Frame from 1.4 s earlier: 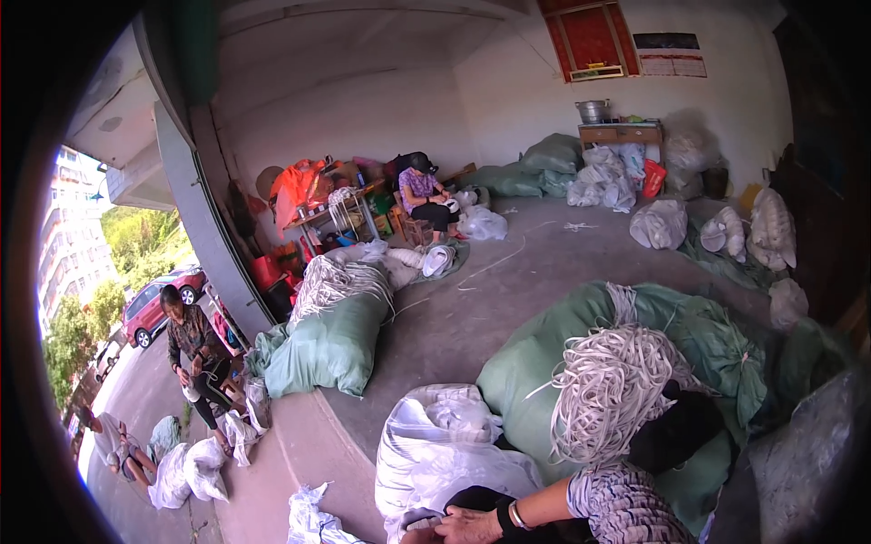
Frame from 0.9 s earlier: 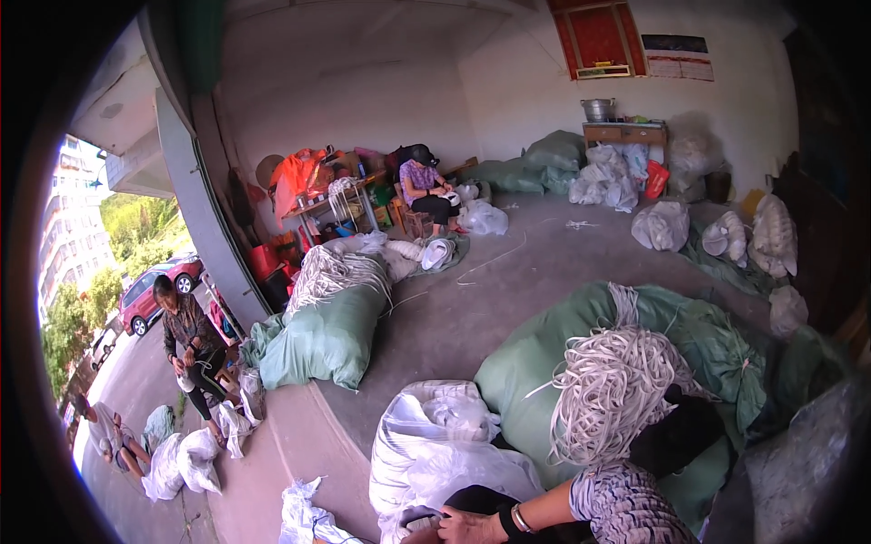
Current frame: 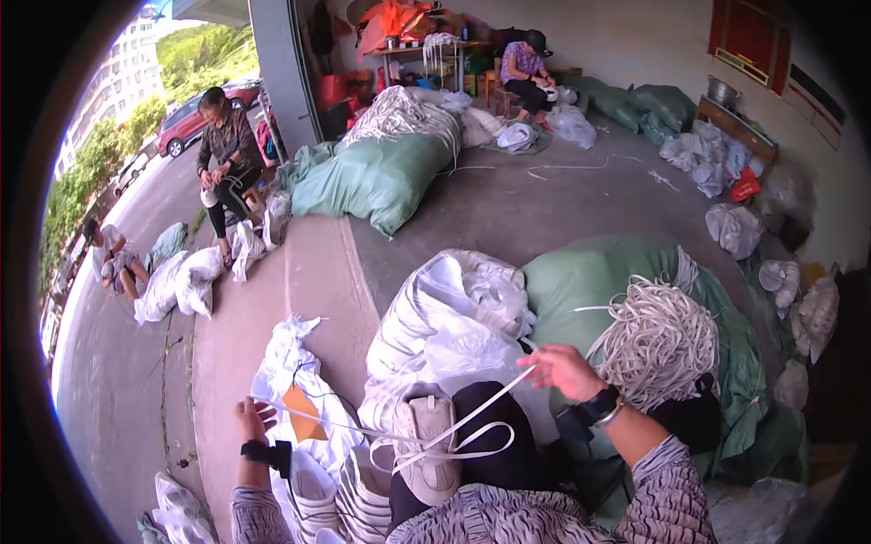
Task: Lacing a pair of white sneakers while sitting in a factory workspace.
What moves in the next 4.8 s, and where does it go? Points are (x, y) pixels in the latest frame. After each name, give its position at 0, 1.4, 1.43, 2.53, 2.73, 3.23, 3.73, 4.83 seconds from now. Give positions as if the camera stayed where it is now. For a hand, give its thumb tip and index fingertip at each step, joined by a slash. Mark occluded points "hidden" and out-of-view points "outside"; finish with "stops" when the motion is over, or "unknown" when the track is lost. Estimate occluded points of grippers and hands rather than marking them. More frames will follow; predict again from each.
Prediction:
left hand: (243, 402)/(251, 404) (418, 437)/(411, 433) (416, 436)/(409, 431) (412, 453)/(401, 449) (406, 441)/(400, 442) (383, 423)/(380, 422) (322, 411)/(318, 408) (412, 459)/(413, 452)
right hand: (545, 355)/(537, 362) (461, 430)/(468, 427) (462, 429)/(469, 426) (460, 454)/(457, 449) (466, 448)/(459, 444) (461, 437)/(465, 433) (473, 477)/(482, 472) (464, 436)/(463, 435)

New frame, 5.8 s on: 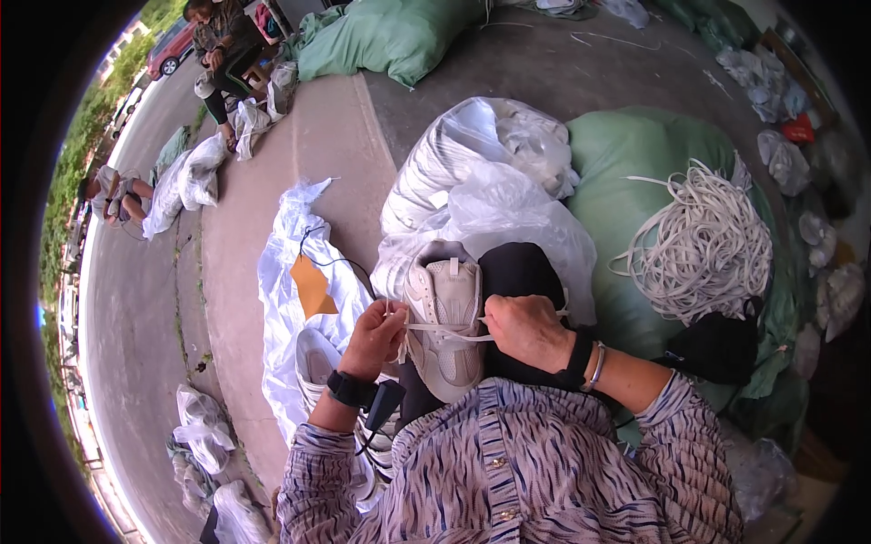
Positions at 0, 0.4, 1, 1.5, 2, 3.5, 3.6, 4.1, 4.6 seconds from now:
white sneaker: (445, 324) (445, 325) (444, 324) (441, 349) (436, 326) (447, 319) (441, 326) (449, 328) (453, 327)
left hand: (406, 314)/(413, 316) (417, 327)/(422, 328) (427, 325)/(424, 331) (420, 324)/(435, 308) (446, 307)/(446, 301) (221, 290)/(233, 281) (198, 344)/(200, 333) (437, 327)/(438, 312) (437, 325)/(420, 316)
right hand: (490, 319)/(500, 319) (488, 319)/(493, 319) (488, 320)/(491, 319) (464, 322)/(452, 314) (463, 310)/(464, 307) (739, 214)/(729, 215) (741, 226)/(730, 226) (496, 301)/(499, 302) (551, 263)/(551, 269)

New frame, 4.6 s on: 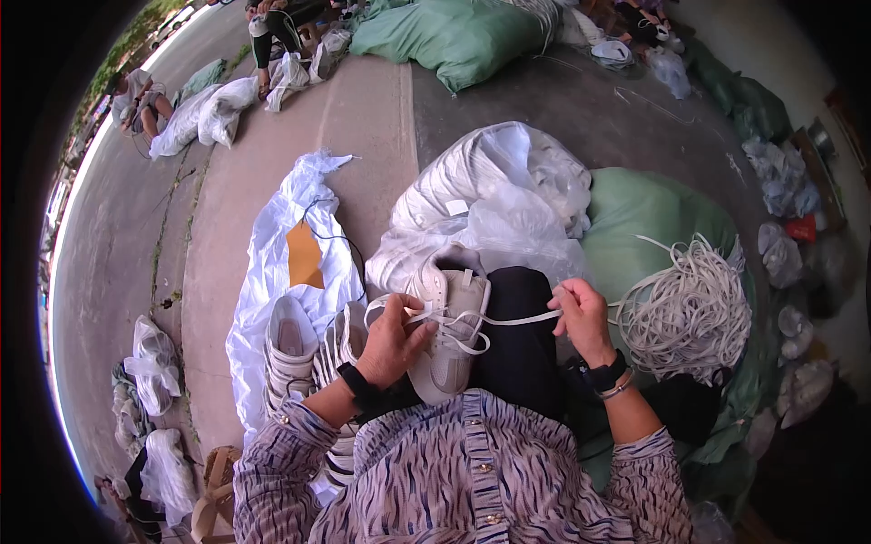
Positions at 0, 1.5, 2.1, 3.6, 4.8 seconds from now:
flat white shoelace: (455, 325) (442, 328) (441, 330) (438, 333) (462, 334)
left hand: (433, 326)/(417, 313) (372, 292)/(369, 300) (413, 321)/(412, 332) (424, 325)/(427, 308) (432, 313)/(430, 309)
right hand: (552, 294)/(550, 300) (553, 322)/(549, 317) (481, 329)/(489, 329) (477, 321)/(479, 319) (501, 274)/(498, 276)

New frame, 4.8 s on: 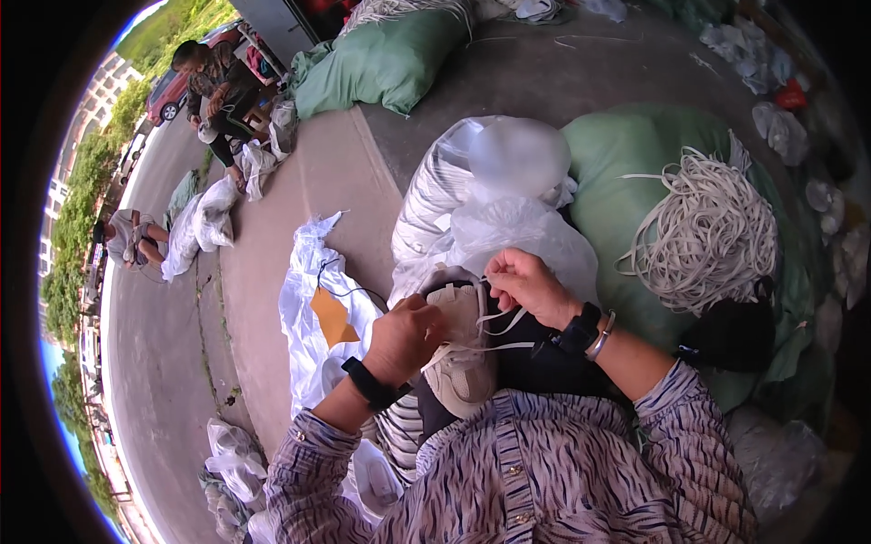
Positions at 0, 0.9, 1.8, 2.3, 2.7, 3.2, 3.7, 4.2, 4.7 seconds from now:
flat white shoelace: (476, 343) (492, 337) (477, 344) (462, 351) (475, 347) (464, 345) (455, 336) (458, 335) (465, 336)
left hand: (442, 333)/(439, 330) (463, 336)/(469, 329) (482, 383)/(496, 373) (442, 333)/(440, 323) (455, 340)/(454, 333) (450, 351)/(457, 373) (253, 339)/(261, 324) (425, 363)/(418, 346) (448, 340)/(437, 343)
right hand: (492, 274)/(491, 277) (492, 282)/(486, 277) (474, 313)/(478, 311) (466, 324)/(472, 321) (475, 322)/(479, 320) (480, 348)/(494, 342) (605, 250)/(600, 262) (619, 236)/(603, 223) (500, 321)/(505, 316)

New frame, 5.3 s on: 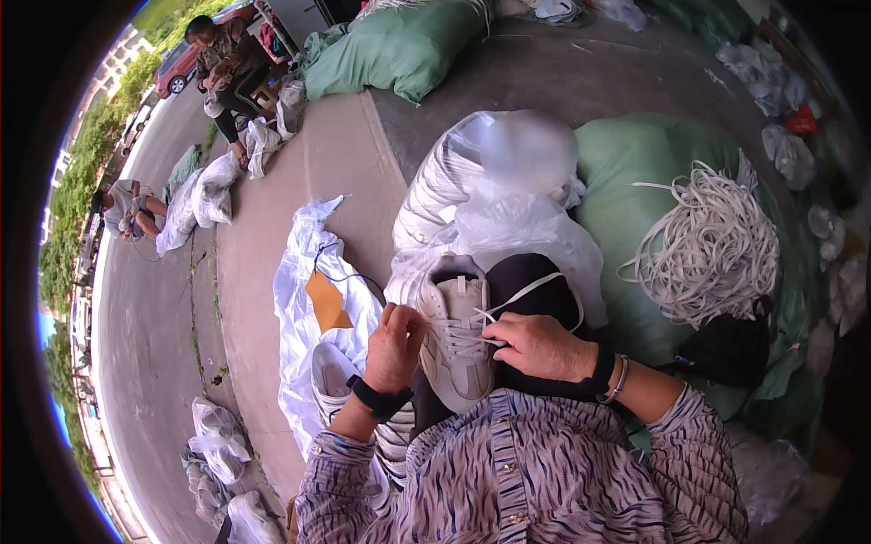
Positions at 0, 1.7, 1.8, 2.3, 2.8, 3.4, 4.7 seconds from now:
left hand: (425, 327)/(415, 323) (419, 330)/(425, 315) (411, 331)/(419, 323) (408, 336)/(412, 318) (419, 329)/(417, 330) (421, 326)/(423, 335) (433, 334)/(424, 318)
right hand: (499, 352)/(490, 338) (488, 315)/(498, 315) (493, 313)/(499, 316) (491, 310)/(490, 305) (484, 317)/(484, 312) (469, 210)/(467, 221) (454, 315)/(445, 322)

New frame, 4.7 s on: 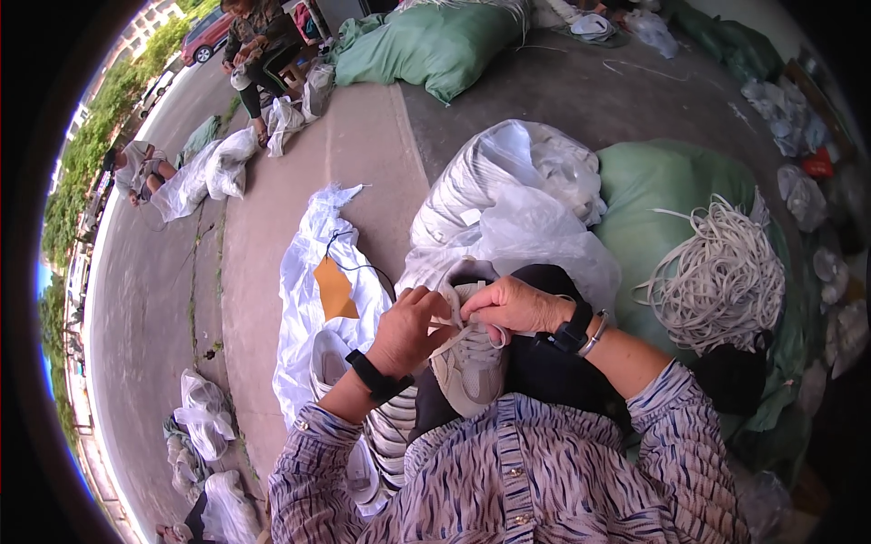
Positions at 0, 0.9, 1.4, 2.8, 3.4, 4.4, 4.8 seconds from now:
left hand: (451, 333)/(444, 316) (453, 299)/(456, 282) (469, 301)/(478, 314) (428, 332)/(418, 330) (352, 339)/(344, 341) (429, 332)/(430, 339) (431, 324)/(435, 333)
right hand: (475, 316)/(464, 323) (496, 239)/(498, 241) (484, 293)/(483, 289) (583, 266)/(575, 271) (632, 297)/(627, 295) (504, 316)/(503, 315) (504, 310)/(508, 313)

